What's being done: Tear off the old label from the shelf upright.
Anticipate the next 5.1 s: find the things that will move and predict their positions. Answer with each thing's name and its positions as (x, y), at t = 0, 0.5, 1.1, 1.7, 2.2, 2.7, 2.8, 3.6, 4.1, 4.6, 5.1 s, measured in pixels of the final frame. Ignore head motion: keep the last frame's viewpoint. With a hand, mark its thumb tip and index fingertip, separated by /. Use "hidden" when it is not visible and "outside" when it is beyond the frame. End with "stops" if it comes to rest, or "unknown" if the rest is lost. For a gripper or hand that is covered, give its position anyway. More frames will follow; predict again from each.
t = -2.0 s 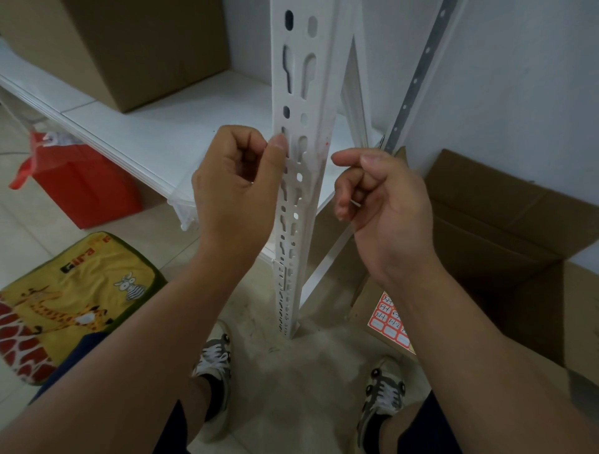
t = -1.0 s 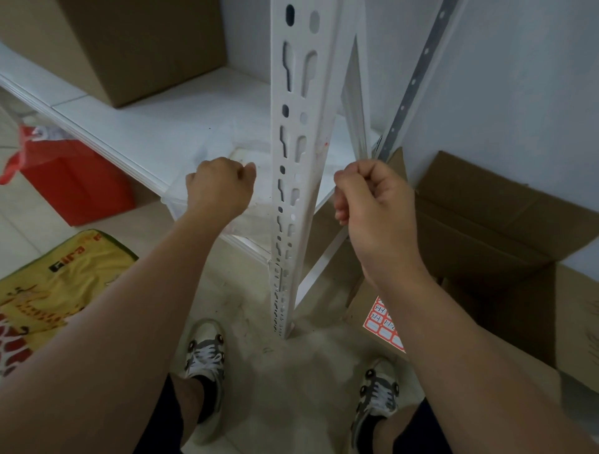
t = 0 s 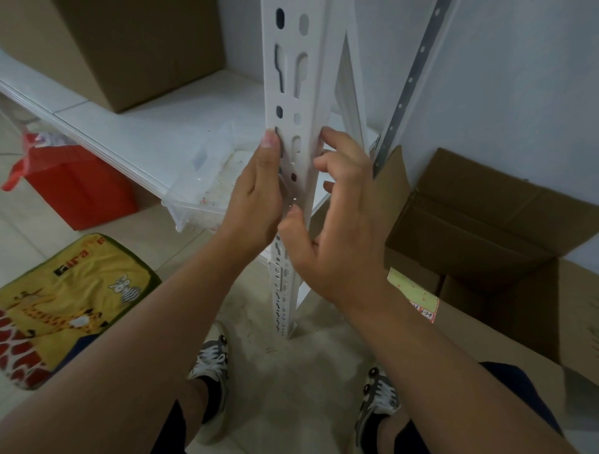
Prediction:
small red and white label scrap: hidden hidden hidden hidden hidden hidden hidden hidden hidden (331, 164) (308, 138)
left hand: (269, 131)/(309, 133) (270, 135)/(301, 141) (278, 135)/(300, 148) (272, 132)/(303, 143) (271, 135)/(303, 143) (273, 132)/(305, 139) (273, 131)/(305, 138) (275, 130)/(308, 139) (277, 150)/(263, 137) (321, 173)/(318, 164) (292, 142)/(292, 133)
right hand: (289, 205)/(313, 162) (291, 204)/(312, 167) (304, 181)/(315, 164) (317, 156)/(322, 159) (318, 153)/(323, 159) (320, 152)/(324, 162) (319, 149)/(324, 160) (316, 161)/(321, 167) (332, 181)/(340, 170) (366, 165)/(344, 164) (385, 159)/(339, 160)

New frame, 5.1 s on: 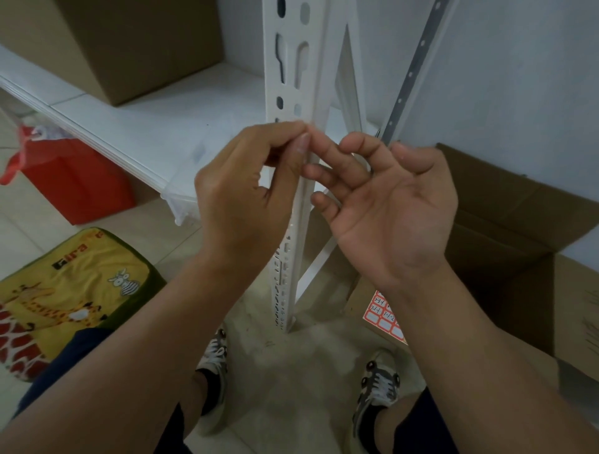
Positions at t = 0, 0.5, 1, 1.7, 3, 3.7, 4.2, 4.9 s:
left hand: (292, 133)/(292, 124) (233, 113)/(257, 134) (229, 136)/(224, 162) (254, 111)/(307, 121) (308, 150)/(258, 97) (302, 157)/(255, 103) (310, 132)/(280, 103) (305, 150)/(258, 91)
right hand: (385, 149)/(338, 151) (384, 146)/(333, 148) (351, 162)/(353, 171) (289, 198)/(309, 162) (348, 158)/(321, 158) (350, 156)/(319, 159) stops

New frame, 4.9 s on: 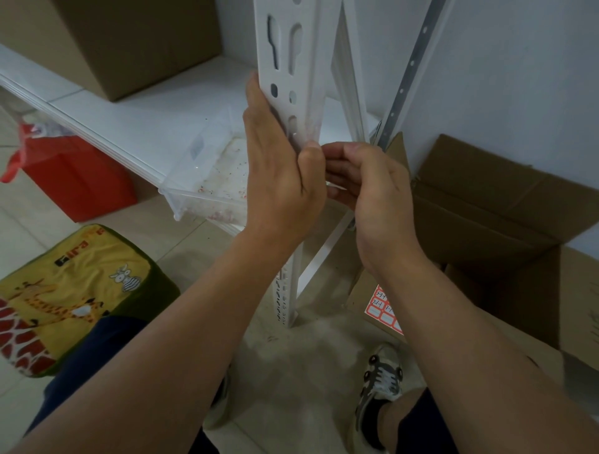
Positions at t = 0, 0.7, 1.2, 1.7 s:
left hand: (302, 141)/(253, 80) (305, 123)/(254, 75) (302, 142)/(252, 81) (300, 145)/(248, 82)

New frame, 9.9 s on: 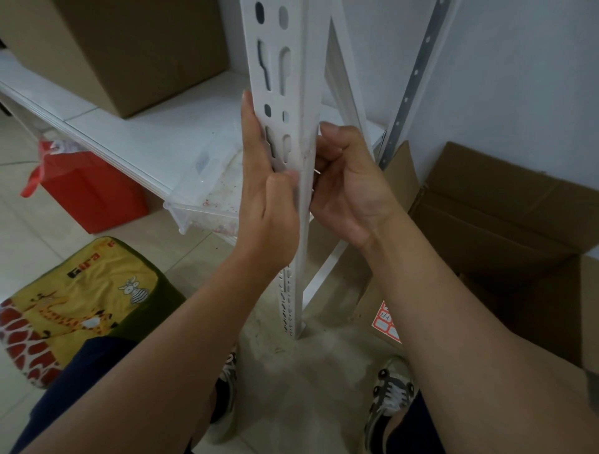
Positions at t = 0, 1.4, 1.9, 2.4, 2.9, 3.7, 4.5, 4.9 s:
left hand: (283, 174)/(251, 110) (307, 143)/(234, 70) (309, 144)/(238, 72) (311, 143)/(239, 69) (309, 146)/(238, 70) (309, 150)/(238, 73) stops
right hand: (313, 133)/(281, 138) (343, 150)/(296, 159) (339, 153)/(292, 154) (341, 154)/(294, 154) (340, 153)/(293, 153) (339, 155)/(290, 155) (341, 155)/(299, 163) (342, 155)/(306, 159)

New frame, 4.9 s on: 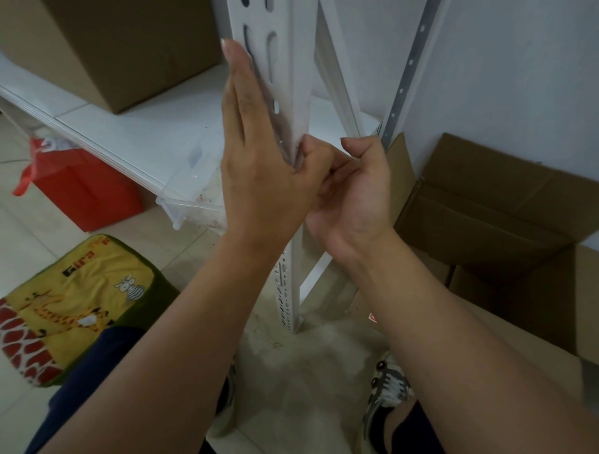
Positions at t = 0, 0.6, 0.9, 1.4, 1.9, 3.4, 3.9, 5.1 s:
left hand: (298, 137)/(221, 62) (298, 137)/(218, 63) (293, 136)/(224, 63) (295, 141)/(232, 67) (305, 145)/(234, 70) (289, 148)/(235, 76) (293, 152)/(240, 79) (310, 176)/(307, 185)
right hand: (334, 146)/(298, 150) (333, 144)/(291, 149) (332, 145)/(284, 148) (333, 145)/(284, 144) (336, 145)/(287, 146) (336, 146)/(285, 142) (336, 146)/(286, 140) (325, 171)/(306, 160)

